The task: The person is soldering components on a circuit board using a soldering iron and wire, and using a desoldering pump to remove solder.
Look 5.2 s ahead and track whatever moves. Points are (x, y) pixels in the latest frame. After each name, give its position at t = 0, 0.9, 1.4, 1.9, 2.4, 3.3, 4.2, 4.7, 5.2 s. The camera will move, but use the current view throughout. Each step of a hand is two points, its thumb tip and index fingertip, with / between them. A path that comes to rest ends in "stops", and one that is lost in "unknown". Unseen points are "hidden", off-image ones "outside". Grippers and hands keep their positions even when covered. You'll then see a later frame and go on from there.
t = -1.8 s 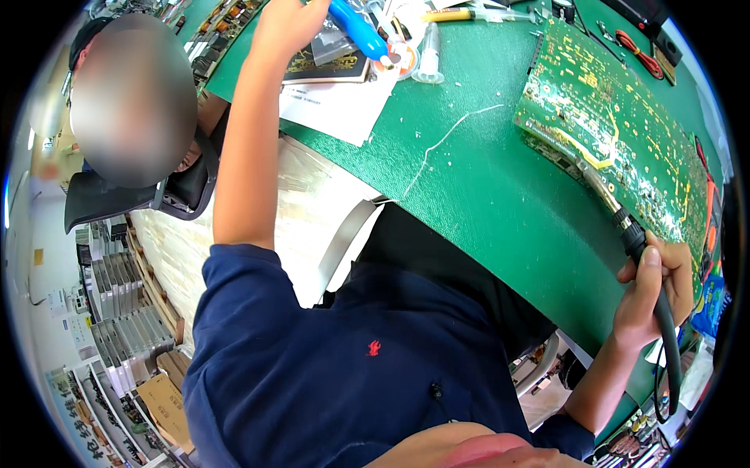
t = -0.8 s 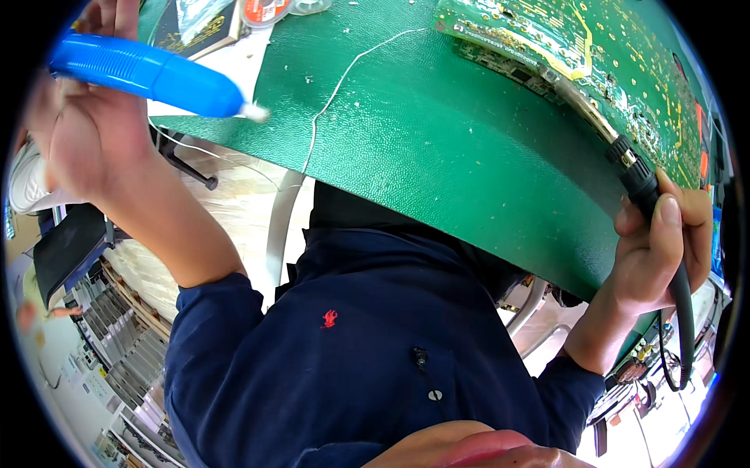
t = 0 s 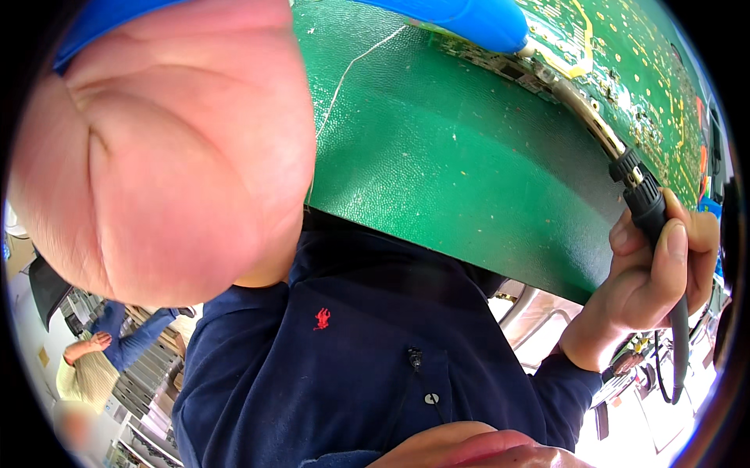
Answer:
black-handled soldering iron: (642, 197) (638, 189) (638, 186) (637, 186) (636, 185) (637, 187) (657, 199) (649, 199) (662, 203)
blue desoldering pump: (352, 2) outside outside outside outside outside (195, 22) (213, 29) (215, 21)
left hand: (79, 177)/(97, 108) (69, 182)/(88, 96) (75, 168)/(106, 67) (91, 143)/(140, 31) (91, 140)/(140, 28) (86, 146)/(138, 16) (46, 158)/(81, 42) (51, 136)/(98, 25) unknown
right hand: (679, 226)/(663, 185) (678, 208)/(659, 177) (673, 206)/(656, 174) (672, 206)/(653, 172) (669, 204)/(653, 172) (678, 208)/(659, 182) (699, 257)/(690, 198) (695, 244)/(684, 201) (706, 243)/(692, 207)

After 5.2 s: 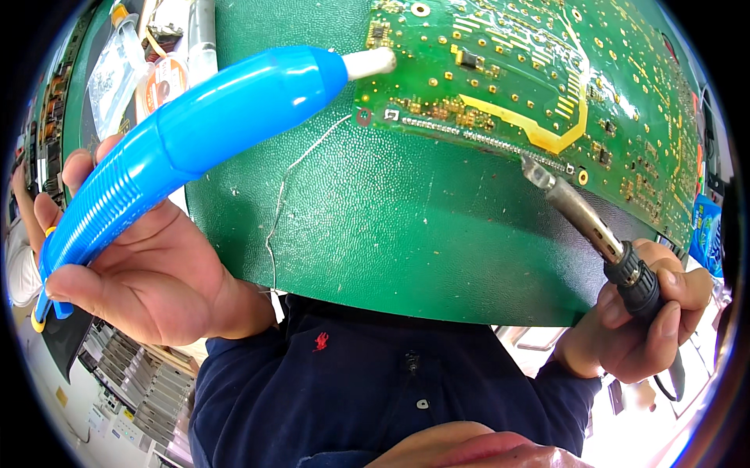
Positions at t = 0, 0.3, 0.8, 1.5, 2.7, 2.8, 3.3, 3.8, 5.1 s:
black-handled soldering iron: (630, 274) (627, 269) (628, 270) (710, 242) outside outside (606, 439) hidden (696, 207)
blue desoldering pump: (152, 159) (152, 156) (147, 150) (72, 244) (276, 344) (311, 369) (375, 352) (120, 220) (113, 112)
silver solder wire: (284, 178) (284, 178) (284, 178) (284, 178) (284, 178) (284, 178) (284, 178) (284, 178) (317, 142)

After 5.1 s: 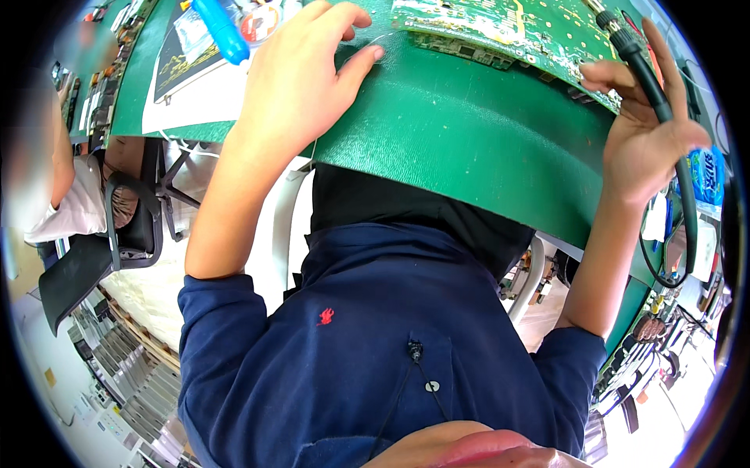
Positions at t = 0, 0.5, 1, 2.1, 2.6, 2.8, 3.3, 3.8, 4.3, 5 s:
black-handled soldering iron: (627, 49) (633, 80) (609, 93) (596, 113) (594, 113) (592, 110) (594, 113) (590, 115) stops
silver solder wire: (373, 42) (361, 58) (453, 69) (462, 92) (467, 100) (466, 101) (455, 92) (457, 80) (465, 94) (464, 92)
left hand: (382, 53)/(377, 25) (338, 44)/(340, 34) (408, 43)/(423, 15) (413, 59)/(420, 36) (410, 67)/(424, 44) (410, 67)/(425, 44) (409, 57)/(415, 36) (408, 49)/(420, 31) (409, 57)/(426, 38) (407, 56)/(424, 37)
right hand: (712, 150)/(630, 28) (712, 171)/(645, 62) (645, 113)/(626, 77) (633, 122)/(624, 99) (633, 126)/(623, 100) (628, 119)/(624, 96) (636, 126)/(620, 105) (627, 123)/(623, 108) (626, 125)/(621, 114) (629, 133)/(619, 116)

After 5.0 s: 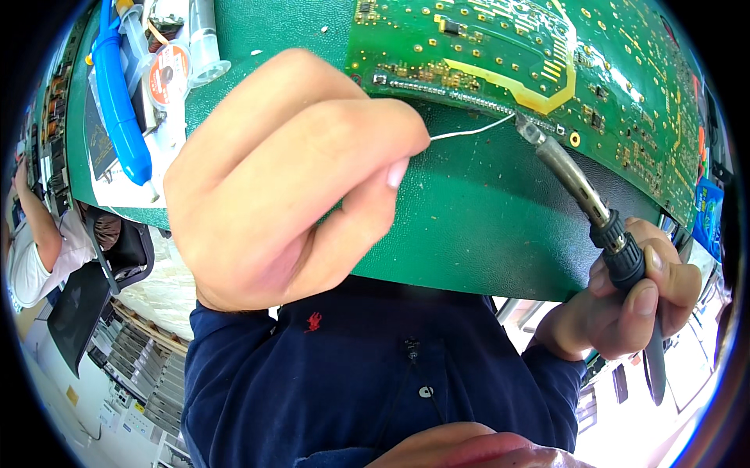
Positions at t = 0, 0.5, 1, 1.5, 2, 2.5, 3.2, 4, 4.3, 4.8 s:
black-handled soldering iron: (618, 247) (617, 248) (620, 253) (619, 256) (619, 256) (616, 265) (610, 263) (605, 254) (607, 255) (611, 259)
blue desoldering pump: (112, 91) (112, 91) (112, 91) (112, 91) (112, 91) (112, 91) (118, 103) (51, 143) (50, 161) (101, 171)
silver solder wire: (459, 133) (461, 132) (466, 135) (355, 55) (306, 95) (271, 132) (275, 168) stops
left hand: (374, 142)/(401, 122) (376, 143)/(404, 122) (383, 149)/(412, 130) (305, 114)/(303, 78) (310, 90)/(308, 43) (303, 123)/(295, 80) (95, 49)/(83, 69) unknown
right hand: (652, 303)/(655, 258) (650, 304)/(651, 262) (652, 310)/(654, 264) (651, 308)/(651, 267) (654, 304)/(649, 267) (651, 312)/(644, 277) (633, 296)/(640, 265) (629, 268)/(631, 271) (632, 276)/(631, 274) (634, 278)/(636, 271)

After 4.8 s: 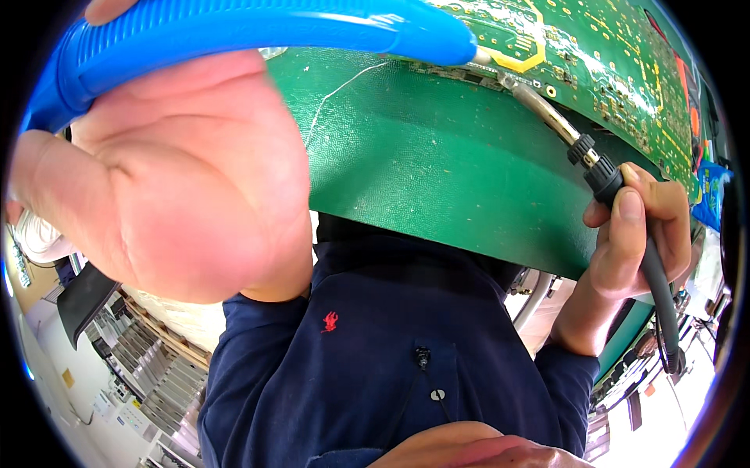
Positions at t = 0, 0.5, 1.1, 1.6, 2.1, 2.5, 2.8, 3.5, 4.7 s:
black-handled soldering iron: (601, 175) (599, 175) (598, 171) (599, 169) (599, 167) (648, 183) (642, 183) (678, 140) (534, 339)
blue desoldering pump: (223, 26) (254, 15) (259, 17) (257, 17) (236, 37) (184, 98) (179, 94) (67, 237) (364, 216)
right hand: (628, 185)/(631, 187) (625, 183)/(628, 186) (632, 185)/(624, 171) (632, 179)/(623, 170) (631, 179)/(627, 176) (681, 217)/(668, 174) (678, 216)/(664, 170) (713, 261)/(694, 120) (484, 467)/(559, 318)

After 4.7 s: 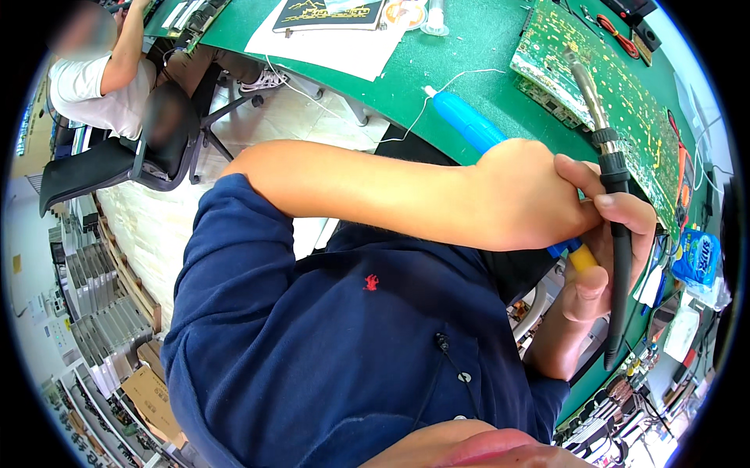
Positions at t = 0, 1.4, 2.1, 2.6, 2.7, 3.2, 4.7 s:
black-handled soldering iron: (613, 168) (663, 149) (649, 165) (647, 169) (644, 169) (630, 169) (629, 165)
blue desoldering pump: (492, 140) outside outside stops
silver solder wire: (422, 110) (422, 110) (458, 83) (440, 57) (425, 27) (531, 99) (556, 108)
left hand: (564, 220)/(566, 216) outside (492, 83)/(502, 64) (459, 45)/(466, 39) (447, 19)/(452, 16) (519, 53)/(540, 46) (501, 49)/(526, 44)
right hand: (594, 312)/(613, 195) (693, 216)/(662, 136) (685, 226)/(662, 159) (682, 231)/(663, 161) (680, 220)/(661, 160) (683, 212)/(654, 164) (655, 179)/(648, 159)

